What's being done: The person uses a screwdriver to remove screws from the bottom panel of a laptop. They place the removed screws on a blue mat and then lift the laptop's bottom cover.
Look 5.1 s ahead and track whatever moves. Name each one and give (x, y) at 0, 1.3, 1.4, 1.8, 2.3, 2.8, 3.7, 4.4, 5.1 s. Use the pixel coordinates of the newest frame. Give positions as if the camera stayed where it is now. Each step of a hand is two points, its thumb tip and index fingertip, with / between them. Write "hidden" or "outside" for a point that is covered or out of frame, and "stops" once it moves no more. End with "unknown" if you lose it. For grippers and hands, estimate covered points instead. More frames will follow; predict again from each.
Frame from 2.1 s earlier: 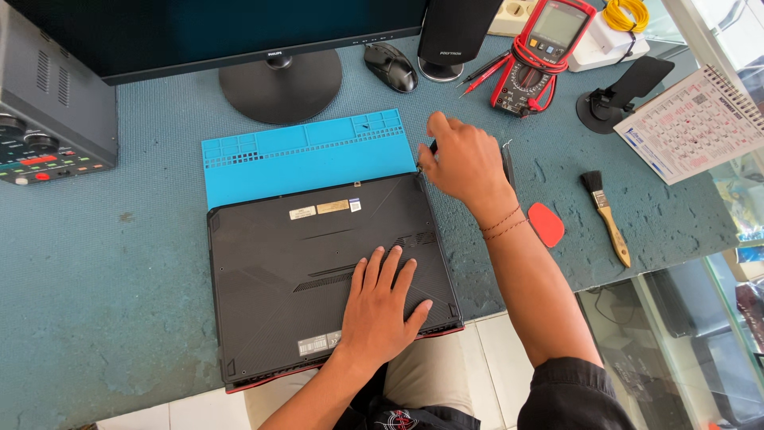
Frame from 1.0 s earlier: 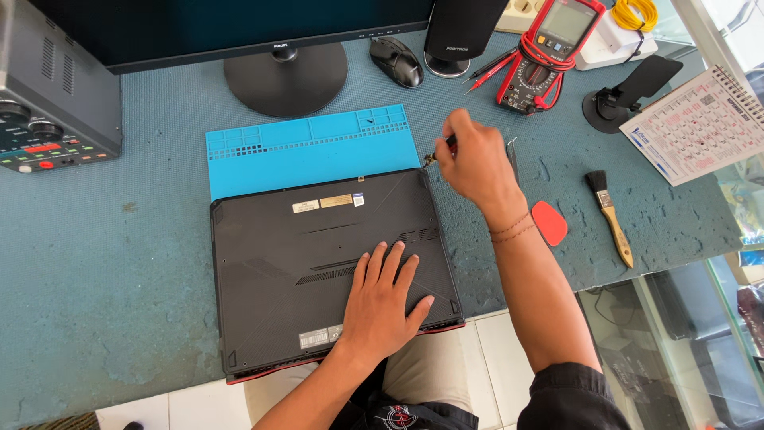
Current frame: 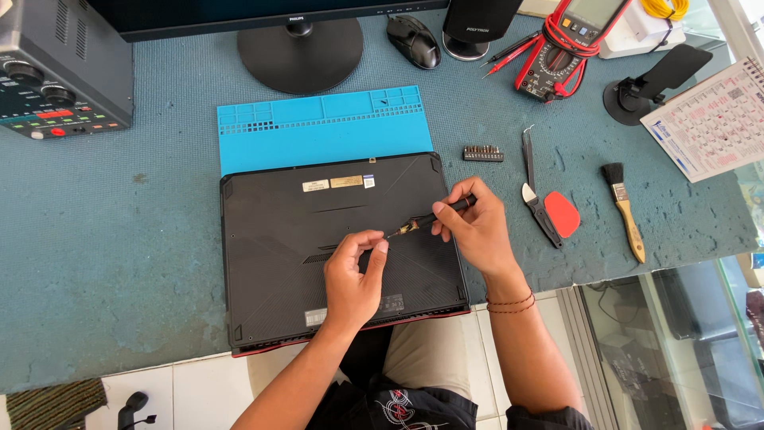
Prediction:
black and red precision screwdriver: (432, 217) (421, 220) (418, 220) (413, 226) (371, 235) (384, 97) (410, 84) (388, 189) (394, 166)
small black screw: (386, 236) (377, 237) (372, 236) (347, 233) (320, 215) hidden hidden hidden hidden
left hand: (383, 243)/(381, 233) (374, 244)/(375, 236) (370, 244)/(370, 236) (347, 240)/(345, 233) (315, 217)/(318, 216) (351, 248)/(335, 226) (351, 258)/(340, 234) (356, 259)/(340, 235) (361, 256)/(341, 226)
right hand: (439, 204)/(452, 201) (428, 207)/(438, 207) (424, 209)/(435, 208) (411, 209)/(422, 197) (329, 214)/(329, 214) (381, 101)/(387, 105) (403, 99)/(404, 94) (413, 182)/(393, 192) (414, 156)/(410, 163)

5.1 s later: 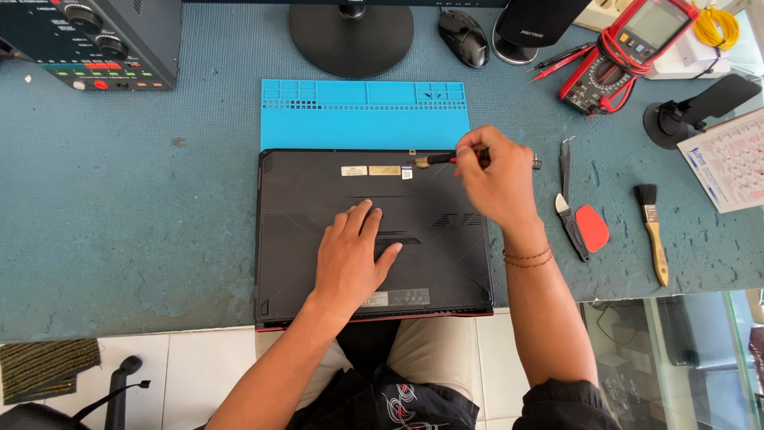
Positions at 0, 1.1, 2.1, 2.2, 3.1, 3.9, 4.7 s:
black and red precision screwdriver: (444, 158) (420, 134) (421, 128) (419, 136) (423, 131) stops
left hand: (395, 245)/(377, 213) (415, 229)/(396, 190) stops
right hand: (465, 150)/(461, 156) (428, 115)/(436, 115) (422, 134)/(418, 119) (421, 125)/(427, 116) (426, 122)/(428, 114) (427, 122)/(427, 114) (430, 129)/(428, 108)

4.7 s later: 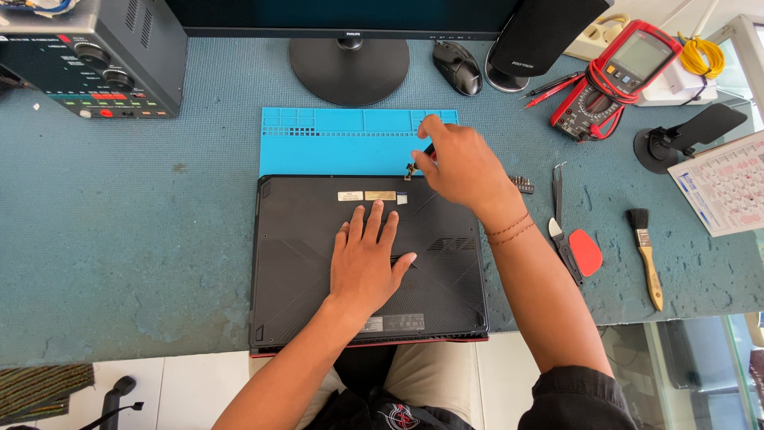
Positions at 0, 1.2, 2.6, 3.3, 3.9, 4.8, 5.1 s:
black and red precision screwdriver: (421, 158) (492, 182) (408, 167) (348, 155) (325, 161) stops
left hand: (413, 255)/(394, 217) (433, 135)/(432, 134) (299, 214)/(298, 195) (332, 210)/(324, 181) stops
right hand: (425, 159)/(423, 140) (501, 175)/(507, 179) (418, 156)/(423, 157) (351, 145)/(354, 142) (323, 153)/(333, 151) (331, 171)/(318, 153) (326, 157)/(320, 149)

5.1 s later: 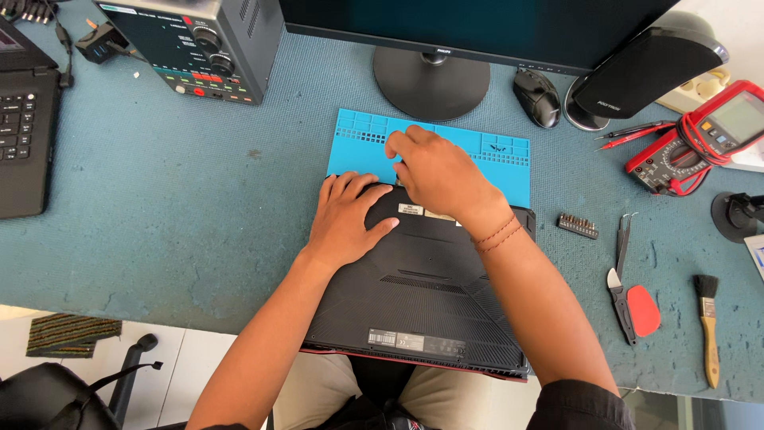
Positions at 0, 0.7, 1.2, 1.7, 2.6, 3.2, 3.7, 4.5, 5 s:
black and red precision screwdriver: (400, 171) (402, 168) (403, 171) (400, 171) (398, 169) (399, 167) (401, 172) (428, 170) (426, 169)
right hand: (402, 169)/(398, 160) (403, 174)/(396, 163) (406, 171)/(402, 159) (402, 175)/(396, 161) (402, 170)/(401, 162) (402, 167)/(402, 161) (404, 174)/(401, 163) (434, 170)/(435, 162) (430, 171)/(432, 162)

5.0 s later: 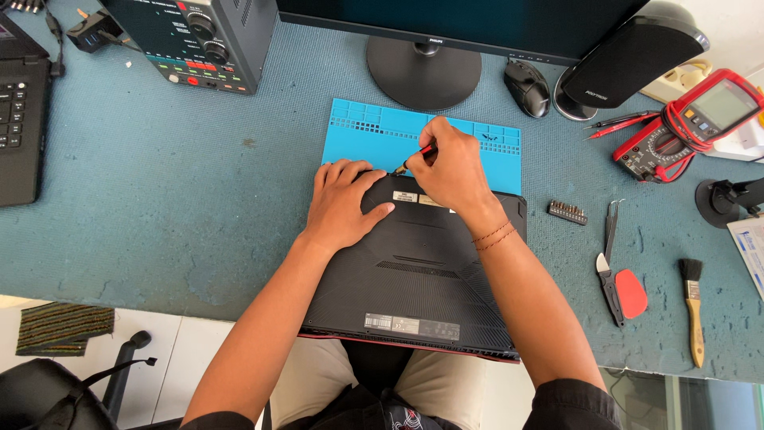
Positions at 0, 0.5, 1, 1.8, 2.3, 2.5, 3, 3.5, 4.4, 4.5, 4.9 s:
black and red precision screwdriver: (419, 155) (407, 150) (408, 150) (409, 150) (408, 150) (408, 149) (402, 153) stops
right hand: (423, 157)/(425, 148) (408, 155)/(407, 143) (392, 157)/(398, 147) (407, 154)/(409, 138) (409, 153)/(410, 139) (408, 153)/(409, 140) (403, 161)/(400, 146) (398, 155)/(396, 143) (397, 150)/(399, 137) stops

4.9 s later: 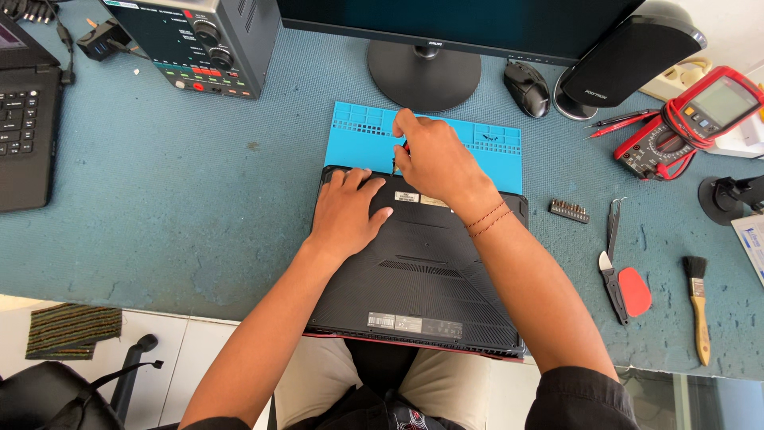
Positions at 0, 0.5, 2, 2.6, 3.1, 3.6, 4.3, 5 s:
black and red precision screwdriver: (402, 150) (401, 151) (399, 150) (399, 153) (406, 147) (473, 164) (548, 226) (549, 235)
small black screw: hidden hidden hidden hidden (391, 174) (424, 174) hidden hidden
left hand: (385, 211)/(380, 184) (386, 209)/(380, 181) (387, 208)/(381, 179) (387, 209)/(381, 179) (387, 203)/(379, 174) (415, 186)/(411, 172) (496, 155)/(499, 156) (500, 132)/(504, 134)
right hand: (400, 151)/(401, 137) (400, 152)/(399, 137) (402, 155)/(399, 139) (394, 157)/(393, 142) (403, 142)/(406, 128) (487, 146)/(491, 146) (566, 218)/(565, 225) (567, 228)/(564, 235)

